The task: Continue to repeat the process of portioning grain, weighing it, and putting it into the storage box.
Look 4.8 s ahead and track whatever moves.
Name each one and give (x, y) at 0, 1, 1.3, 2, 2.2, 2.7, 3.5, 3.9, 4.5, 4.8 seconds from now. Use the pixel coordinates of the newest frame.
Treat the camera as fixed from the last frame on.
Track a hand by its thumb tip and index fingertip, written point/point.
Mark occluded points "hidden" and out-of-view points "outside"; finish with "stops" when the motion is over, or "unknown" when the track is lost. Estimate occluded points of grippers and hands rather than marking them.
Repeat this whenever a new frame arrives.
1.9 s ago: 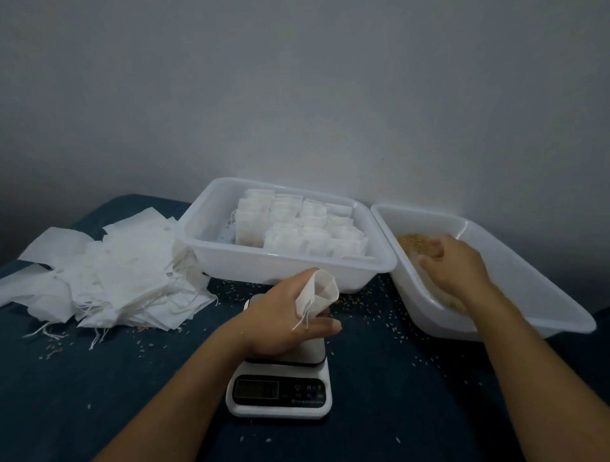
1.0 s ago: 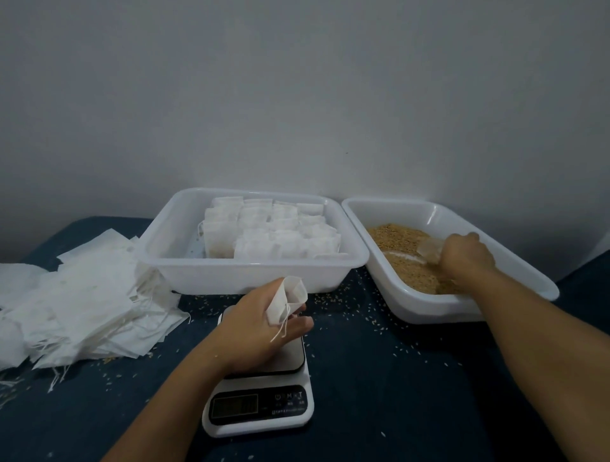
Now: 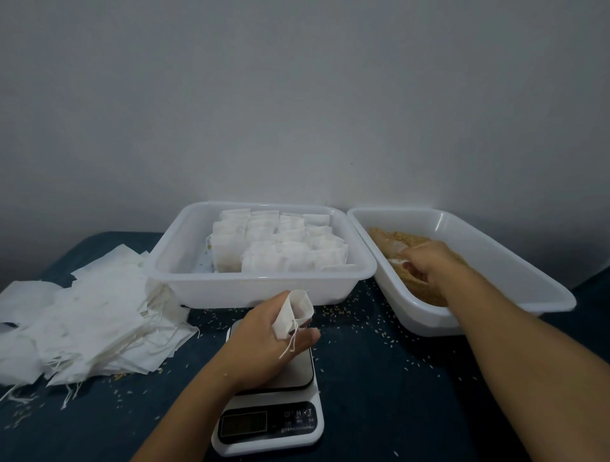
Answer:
white drawstring pouch: (293, 315) (264, 294) (262, 296) (272, 304) (273, 304) (272, 305) (270, 305) (268, 302) (263, 292) (254, 286)
clear plastic scoop: (396, 251) (311, 267) (309, 277) (310, 286) (309, 286) (309, 286) (308, 281) (314, 284) (335, 235) (404, 247)
left hand: (317, 326)/(304, 324) (284, 300)/(273, 296) (282, 300)/(268, 299) (291, 313)/(277, 301) (292, 311)/(278, 304) (292, 311)/(275, 311) (293, 309)/(277, 310) (290, 305)/(278, 304) (285, 296)/(277, 292) (282, 292)/(281, 284)
right hand: (396, 252)/(403, 261) (374, 278)/(364, 257) (376, 282)/(366, 265) (368, 274)/(357, 257) (368, 272)/(358, 256) (372, 271)/(361, 254) (379, 268)/(363, 250) (384, 274)/(374, 257) (389, 254)/(388, 241) (421, 251)/(430, 268)

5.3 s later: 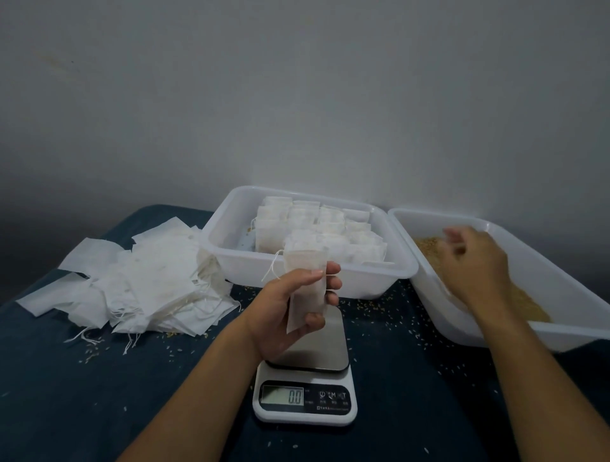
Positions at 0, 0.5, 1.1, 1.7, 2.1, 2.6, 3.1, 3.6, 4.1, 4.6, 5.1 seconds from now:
white drawstring pouch: (306, 289) (326, 297) (329, 287) (326, 288) (336, 274) (331, 273) (362, 225) (412, 223) (428, 224) (436, 229) (439, 232)
clear plastic scoop: (454, 269) (458, 285) stops
left hand: (326, 277)/(343, 272) (338, 292)/(359, 280) (322, 274)/(325, 277) (321, 287)/(322, 274) (339, 296)/(333, 282) (334, 290)/(330, 280) (352, 238)/(354, 231) (405, 235)/(400, 228) (416, 234)/(412, 229) (424, 235)/(425, 229) (424, 238)/(431, 227)
right hand: (443, 242)/(447, 234) (344, 273)/(341, 276) (344, 282)/(344, 278) (340, 283)/(342, 285) (353, 271)/(355, 268) (346, 259)/(348, 256) (382, 216)/(385, 213) (433, 218)/(426, 221) (451, 223)/(448, 221) (456, 219)/(442, 232) (469, 217)/(449, 245)

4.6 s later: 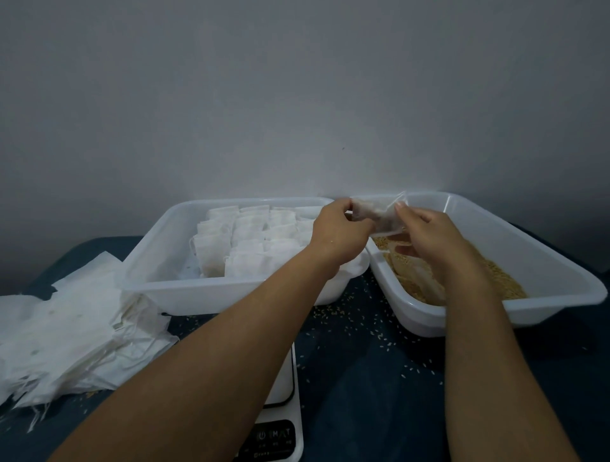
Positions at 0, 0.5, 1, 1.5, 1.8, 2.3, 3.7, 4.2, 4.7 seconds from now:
white drawstring pouch: (378, 216) (382, 219) (383, 218) (382, 217) (378, 216) (352, 235) (262, 301) (259, 335) (261, 341)
left hand: (367, 225)/(367, 219) (367, 228)/(373, 215) (369, 228)/(376, 215) (371, 231)/(373, 216) (369, 232)/(371, 221) (367, 268)/(359, 249) (244, 316)/(241, 297) (240, 339)/(236, 324) (234, 319)/(231, 296)
right hand: (398, 202)/(386, 218) (410, 197)/(397, 231) (411, 195)/(394, 228) (408, 199)/(400, 224) (405, 196)/(396, 214) (349, 205)/(352, 209) (264, 311)/(266, 313) (265, 331)/(266, 330) (286, 312)/(287, 304)

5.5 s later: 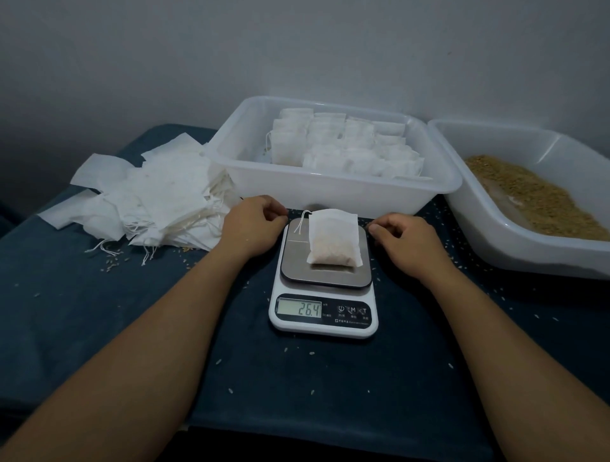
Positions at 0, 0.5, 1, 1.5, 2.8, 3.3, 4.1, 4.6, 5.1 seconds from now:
white drawstring pouch: (335, 239) (335, 239) (336, 240) (286, 107) hidden (287, 152) stops
white drawstring pouch: hidden hidden hidden hidden (159, 180) (157, 188) (341, 174) (351, 189) (340, 201)
right hand: (372, 226)/(368, 230) (372, 210)/(364, 220) (352, 209)/(351, 215) (305, 49)/(305, 62) (189, 152)/(189, 142) (182, 195)/(191, 197) (364, 186)/(366, 192) (346, 200)/(346, 208) (340, 206)/(340, 220)

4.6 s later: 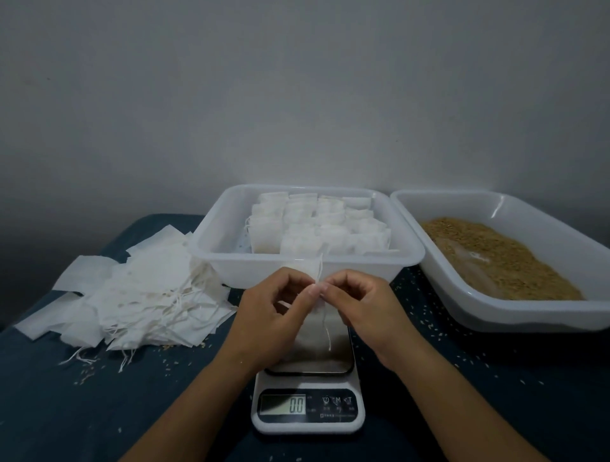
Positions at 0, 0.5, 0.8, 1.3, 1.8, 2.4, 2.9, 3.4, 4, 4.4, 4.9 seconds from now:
clear plastic scoop: (471, 267) (471, 267) (471, 267) (471, 267) (471, 267) (471, 267) (471, 267) (471, 265) (478, 256) (454, 239) (448, 246)
white drawstring pouch: (319, 279) (311, 290) (315, 283) (310, 294) (316, 298) (320, 285) (323, 295) (330, 288) (334, 291) stops
left hand: (317, 285)/(317, 289) (308, 284)/(312, 294) (313, 288)/(317, 296) (295, 279)/(295, 287) (300, 286)/(304, 289) (348, 309)/(359, 279) (343, 323)/(345, 310) (347, 305)/(340, 280) (351, 306)/(343, 288) stops
right hand: (318, 286)/(319, 293) (314, 291)/(314, 306) (322, 281)/(317, 305) (320, 297)/(322, 315) (311, 312)/(305, 297) (332, 276)/(327, 293) (346, 278)/(334, 300) (470, 251)/(483, 241) (503, 263)/(511, 264) (483, 240)/(479, 248) (451, 243)/(459, 253)

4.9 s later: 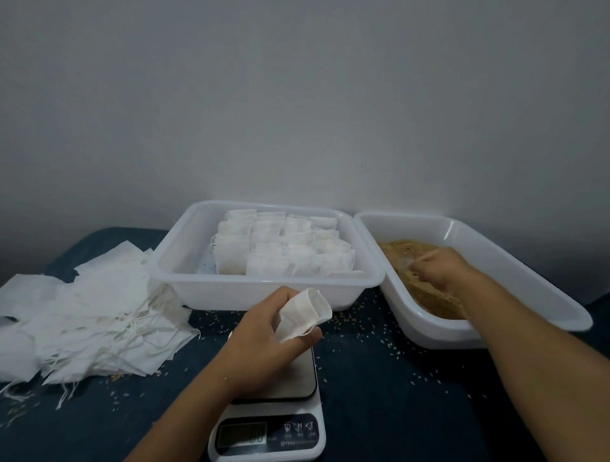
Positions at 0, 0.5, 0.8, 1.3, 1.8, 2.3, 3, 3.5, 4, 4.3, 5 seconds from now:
clear plastic scoop: (406, 268) (394, 210) (338, 237) (321, 283) (316, 297) (315, 297) (314, 296) (314, 294) (319, 293) (322, 292) (322, 286)
white drawstring pouch: (302, 315) (277, 296) (261, 292) (258, 296) (270, 309) (272, 311) (271, 310) (270, 310) (269, 310) (268, 310) (263, 303)
left hand: (318, 328)/(310, 310) (296, 309)/(287, 293) (281, 301)/(275, 285) (278, 305)/(269, 291) (286, 323)/(281, 302) (288, 324)/(284, 301) (289, 324)/(284, 303) (289, 323)/(283, 305) (288, 322)/(283, 304) (288, 321)/(280, 306) (286, 309)/(277, 299)
right hand: (408, 265)/(415, 274) (408, 230)/(410, 232) (376, 258)/(373, 250) (376, 293)/(364, 271) (366, 296)/(351, 279) (360, 291)/(348, 277) (364, 287)/(351, 274) (368, 283)/(353, 269) (372, 285)/(357, 271) (374, 283)/(359, 269) (379, 283)/(365, 268)

